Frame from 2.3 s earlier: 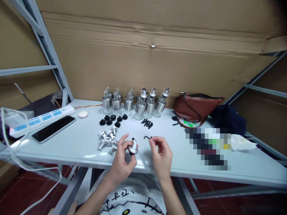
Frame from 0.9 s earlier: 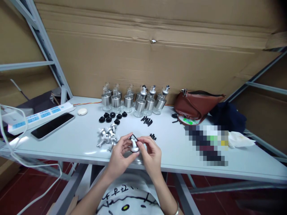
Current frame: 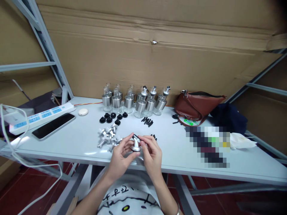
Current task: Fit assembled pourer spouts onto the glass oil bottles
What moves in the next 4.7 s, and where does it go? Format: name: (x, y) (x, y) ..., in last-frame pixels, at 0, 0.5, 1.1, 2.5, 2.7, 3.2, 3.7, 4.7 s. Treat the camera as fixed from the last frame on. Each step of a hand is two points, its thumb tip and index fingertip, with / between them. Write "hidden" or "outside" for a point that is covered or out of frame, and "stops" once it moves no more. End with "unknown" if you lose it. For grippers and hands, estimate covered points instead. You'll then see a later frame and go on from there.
silver pourer spout with black stopper: (136, 145) (135, 144) (134, 144) hidden hidden hidden hidden (149, 107)
glass oil bottle with steel sleeve: (129, 103) (129, 103) (129, 103) (129, 103) (129, 103) (128, 102) (132, 112) (136, 144)
left hand: (138, 152)/(134, 134) (137, 149)/(132, 135) (136, 150)/(125, 137) (131, 145)/(129, 136) (131, 145)/(131, 136) (131, 147)/(133, 139) (136, 149)/(118, 131) (139, 168)/(124, 141)
right hand: (142, 141)/(137, 137) (133, 149)/(135, 137) (130, 149)/(134, 138) (140, 111)/(139, 111) (140, 105)/(139, 104) (127, 93)/(132, 91) (137, 95)/(140, 98) (153, 99)/(154, 99)

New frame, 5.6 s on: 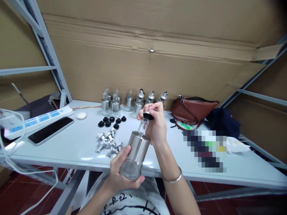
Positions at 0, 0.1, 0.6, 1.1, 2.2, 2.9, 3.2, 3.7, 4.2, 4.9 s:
silver pourer spout with black stopper: (148, 115) (147, 115) (145, 116) (145, 117) (143, 112) (143, 114) (144, 90) (132, 93) (128, 94) (128, 94)
thin black spout lever: hidden hidden hidden (147, 111) (147, 105) (146, 107) (150, 83) (132, 89) (129, 90) (129, 90)
glass oil bottle with steel sleeve: (137, 149) (136, 148) (135, 147) (134, 147) (132, 147) (133, 147) (129, 114) (127, 106) (125, 107) (125, 107)
left hand: (142, 175)/(127, 145) (142, 174)/(127, 144) (141, 171)/(127, 141) (136, 177)/(125, 140) (137, 172)/(124, 138) (140, 174)/(126, 139) (126, 150)/(109, 131) (126, 149)/(124, 139) (129, 163)/(127, 174) (126, 153)/(129, 155)
right hand: (148, 110)/(152, 110) (147, 111)/(151, 111) (147, 112)/(149, 113) (153, 112)/(150, 116) (130, 130)/(147, 110) (130, 129)/(145, 116) (127, 104)/(137, 89) (122, 101)/(124, 93) (119, 115)/(116, 111) (128, 125)/(121, 127)

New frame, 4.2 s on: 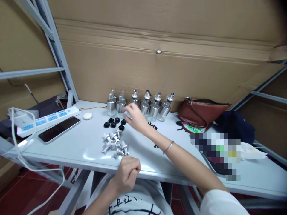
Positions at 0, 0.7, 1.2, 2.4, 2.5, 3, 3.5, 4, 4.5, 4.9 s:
small black spout tip: hidden hidden hidden hidden hidden (159, 145) (151, 140) (146, 142) hidden hidden
left hand: (136, 165)/(134, 177) (133, 155)/(136, 158) (135, 153)/(142, 145) (143, 157)/(145, 147) (142, 155)/(143, 147) (141, 155)/(143, 148) (138, 153)/(141, 146) (137, 153)/(141, 145) (135, 152)/(140, 144) (133, 150)/(138, 142)
right hand: (125, 116)/(122, 112) (135, 126)/(128, 129) (141, 144)/(141, 140) (152, 142)/(150, 143) (157, 143)/(156, 144) (160, 145)/(160, 146) (151, 142)/(149, 139) (147, 141)/(144, 141) stops

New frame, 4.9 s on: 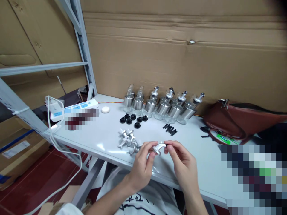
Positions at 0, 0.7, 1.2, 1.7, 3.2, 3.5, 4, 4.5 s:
silver pourer spout: (159, 148) (157, 141) (160, 137) (163, 140) (158, 139) (156, 141) (155, 144) (156, 145)
left hand: (153, 151)/(158, 144) (149, 143)/(157, 134) (153, 138)/(162, 132) (159, 141)/(164, 137) (154, 139)/(160, 136) (149, 136)/(158, 137) (149, 139)/(153, 136) (150, 138)/(156, 137)
right hand: (168, 145)/(164, 144) (165, 139)/(163, 138) (168, 135)/(167, 136) (173, 135)/(171, 137) (167, 135)/(164, 141) (167, 138)/(161, 151) (169, 145)/(158, 146) (169, 140)/(157, 150)

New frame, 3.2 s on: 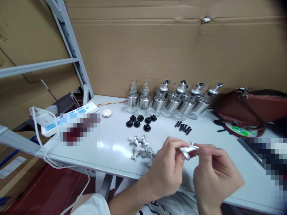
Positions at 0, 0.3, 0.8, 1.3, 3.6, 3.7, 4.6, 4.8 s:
silver pourer spout: (187, 151) (185, 154) (189, 162) (189, 161) (231, 179) (231, 174) (199, 165) (188, 158)
small black spout tip: hidden hidden (206, 172) (206, 169) (232, 165) (232, 161) hidden hidden
left hand: (183, 153)/(192, 148) (178, 152)/(189, 151) (180, 156)/(182, 149) (180, 155)/(184, 150) unknown
right hand: (199, 145)/(195, 152) (201, 150)/(192, 165) (217, 167)/(190, 162) (209, 156)/(190, 166) (233, 163)/(219, 169) (234, 159)/(224, 167) (200, 155)/(195, 161) (188, 154)/(184, 153)

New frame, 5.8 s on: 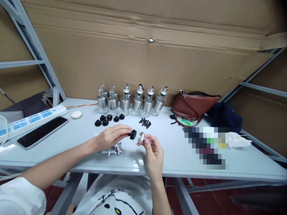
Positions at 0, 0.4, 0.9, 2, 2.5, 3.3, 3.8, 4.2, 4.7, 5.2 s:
silver pourer spout: (141, 138) (141, 137) (138, 134) (135, 134) (135, 136) (133, 137) (133, 135) (131, 129) (129, 127) (122, 124)
round black ribbed stopper: (133, 134) (135, 137) (134, 138) (134, 138) (135, 140) (133, 141) (133, 141) (130, 135) (127, 131) (118, 127)
thin black spout lever: hidden hidden hidden hidden hidden hidden hidden (149, 126) (148, 125) (135, 124)
left hand: (127, 135)/(132, 133) (128, 140)/(132, 138) (128, 144)/(132, 143) (130, 143)/(136, 132) (132, 145)/(136, 134) (129, 145)/(132, 139) (129, 143)/(136, 136) (128, 138)/(136, 132) (126, 134)/(132, 132) (126, 130)/(123, 128)
right hand: (145, 138)/(142, 137) (145, 139)/(144, 131) (133, 144)/(141, 129) (132, 144)/(135, 130) (133, 146)/(136, 130) (134, 147)/(132, 134) (132, 145)/(134, 135) (135, 140)/(132, 133) (151, 124)/(152, 123) (134, 119)/(136, 118)

